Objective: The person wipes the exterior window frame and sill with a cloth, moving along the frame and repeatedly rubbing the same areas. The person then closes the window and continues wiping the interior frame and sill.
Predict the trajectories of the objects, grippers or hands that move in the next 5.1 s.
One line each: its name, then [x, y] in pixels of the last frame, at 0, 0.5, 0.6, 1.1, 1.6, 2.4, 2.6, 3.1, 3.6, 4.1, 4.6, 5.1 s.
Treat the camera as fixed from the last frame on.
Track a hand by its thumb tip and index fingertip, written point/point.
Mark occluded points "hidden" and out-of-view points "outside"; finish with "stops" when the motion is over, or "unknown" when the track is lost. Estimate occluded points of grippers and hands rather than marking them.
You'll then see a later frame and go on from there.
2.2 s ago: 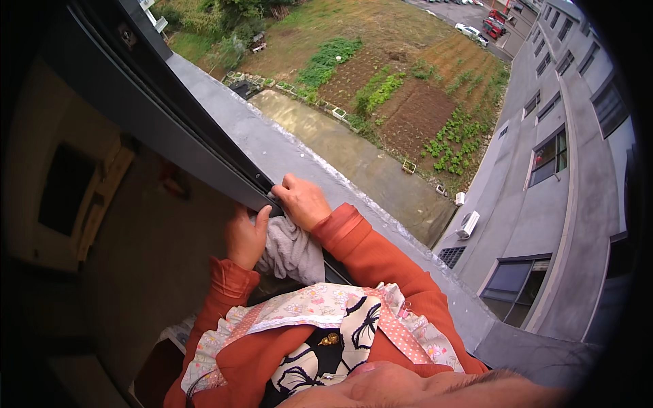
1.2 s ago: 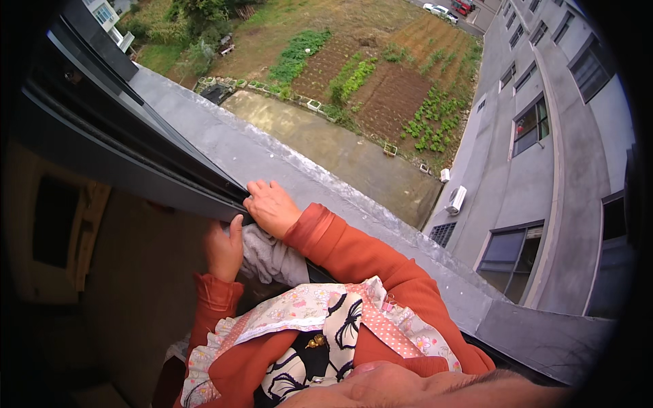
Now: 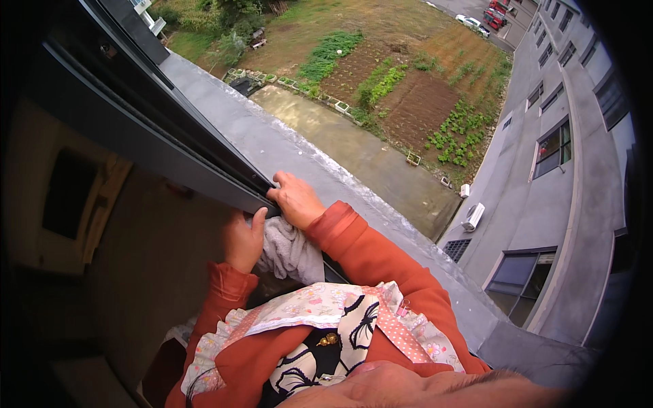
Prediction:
light grey cleaning cloth: [290, 250] [290, 250] [290, 249] [291, 249] [291, 249] [292, 242] [293, 241] [301, 243] [303, 255] [296, 264] [282, 254] [267, 256]
left hand: [265, 210]/[251, 200] [264, 209]/[251, 199] [264, 209]/[251, 197] [263, 207]/[251, 197] [266, 208]/[250, 194] [268, 205]/[253, 193] [268, 204]/[252, 191] [272, 227]/[265, 230] [305, 259]/[300, 258] [289, 239]/[292, 240] [260, 228]/[266, 228] [229, 230]/[247, 221]
right hand: [276, 202]/[273, 200] [278, 201]/[275, 198] [278, 200]/[274, 196] [277, 199]/[274, 197] [274, 197]/[274, 197] [291, 196]/[289, 193] [309, 213]/[309, 209] [329, 219]/[327, 213] [312, 226]/[298, 213] [283, 210]/[270, 196] [273, 195]/[268, 190] [304, 277]/[310, 259]

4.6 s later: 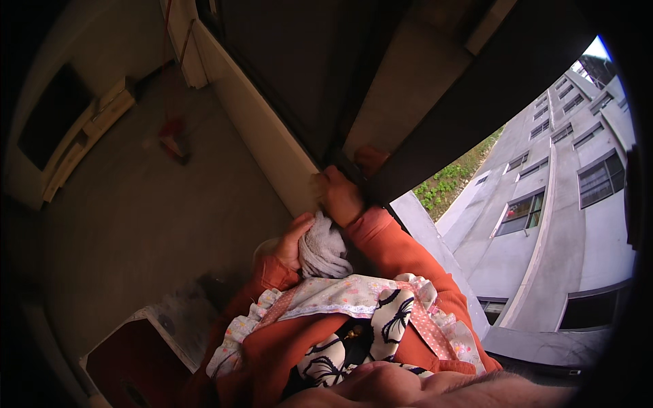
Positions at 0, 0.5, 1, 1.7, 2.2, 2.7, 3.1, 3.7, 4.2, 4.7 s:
light grey cleaning cloth: [323, 249] [317, 249] [375, 262] [407, 279] [409, 279] [413, 283] [415, 284] [411, 275] [317, 299] [304, 248]
dark-framed sliding window screen: [291, 61] [291, 61] [291, 61] [261, 10] outside [209, 3] [210, 3] outside stops
left hand: [310, 219]/[316, 220] [289, 213]/[312, 209] [367, 237]/[376, 233] [292, 89]/[270, 79] [245, 58]/[236, 52] [235, 67]/[233, 46] [236, 66]/[239, 43] [325, 238]/[333, 238] [308, 262]/[328, 272] [286, 224]/[307, 228]
right hand: [323, 190]/[320, 183] [345, 275]/[351, 259] [351, 296]/[358, 254] [401, 295]/[413, 273] [404, 291]/[416, 273] [411, 292]/[425, 276] [414, 292]/[428, 278] [406, 282]/[417, 270] [325, 325]/[316, 302] [313, 276]/[306, 273]

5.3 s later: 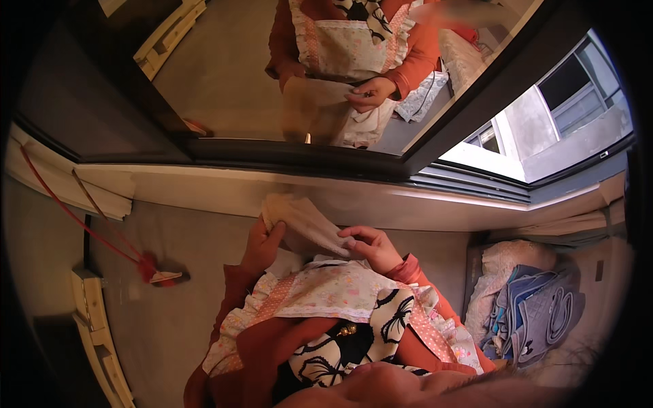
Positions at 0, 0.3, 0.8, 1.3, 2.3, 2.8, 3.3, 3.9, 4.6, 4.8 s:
light grey cleaning cloth: [303, 225] [323, 239] [357, 252] [412, 254] [374, 231] [344, 263] [267, 222] [289, 181] [315, 181] [344, 186]
left hand: [281, 224]/[288, 214] [310, 240]/[322, 232] [345, 271]/[355, 260] [360, 279]/[371, 257] [308, 241]/[304, 233] [286, 270]/[282, 259] [213, 177]/[206, 174] [242, 167]/[244, 160] [282, 170]/[281, 162] [313, 177]/[313, 168]
right hand: [349, 248]/[341, 238] [355, 231]/[356, 213] [376, 245]/[367, 240] [460, 270]/[456, 253] [444, 222]/[437, 204] [418, 270]/[411, 252] [352, 250]/[326, 234] [343, 187]/[337, 177] [350, 188]/[347, 177] [377, 190]/[374, 179]

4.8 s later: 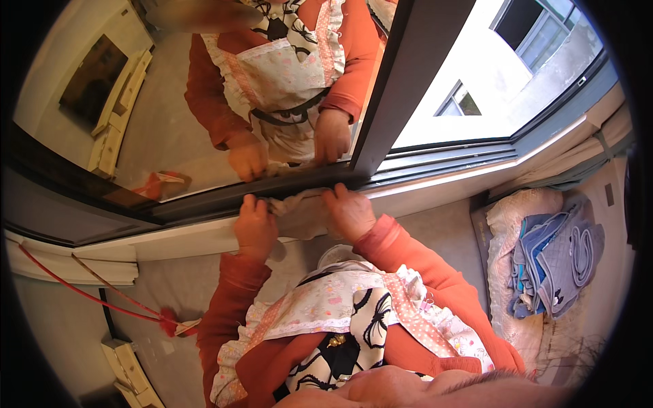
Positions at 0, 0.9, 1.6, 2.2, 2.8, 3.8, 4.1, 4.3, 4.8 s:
light grey cleaning cloth: [299, 213] [363, 201] [378, 203] [375, 241] [336, 252] [290, 255] [238, 235] [221, 222] [218, 228]
left hand: [268, 213]/[264, 205] [332, 201]/[332, 193] [339, 205]/[341, 195] [338, 245]/[338, 239] [280, 262]/[288, 254] [211, 253]/[215, 249] [169, 237]/[172, 233] [169, 217]/[163, 219] [192, 217]/[183, 211]
right hand: [335, 206]/[328, 197] [390, 194]/[389, 181] [416, 182]/[409, 176] [420, 219]/[416, 211] [404, 245]/[403, 239] [364, 222]/[353, 217] [296, 205]/[283, 195] [267, 212]/[244, 200] [235, 221]/[218, 215]

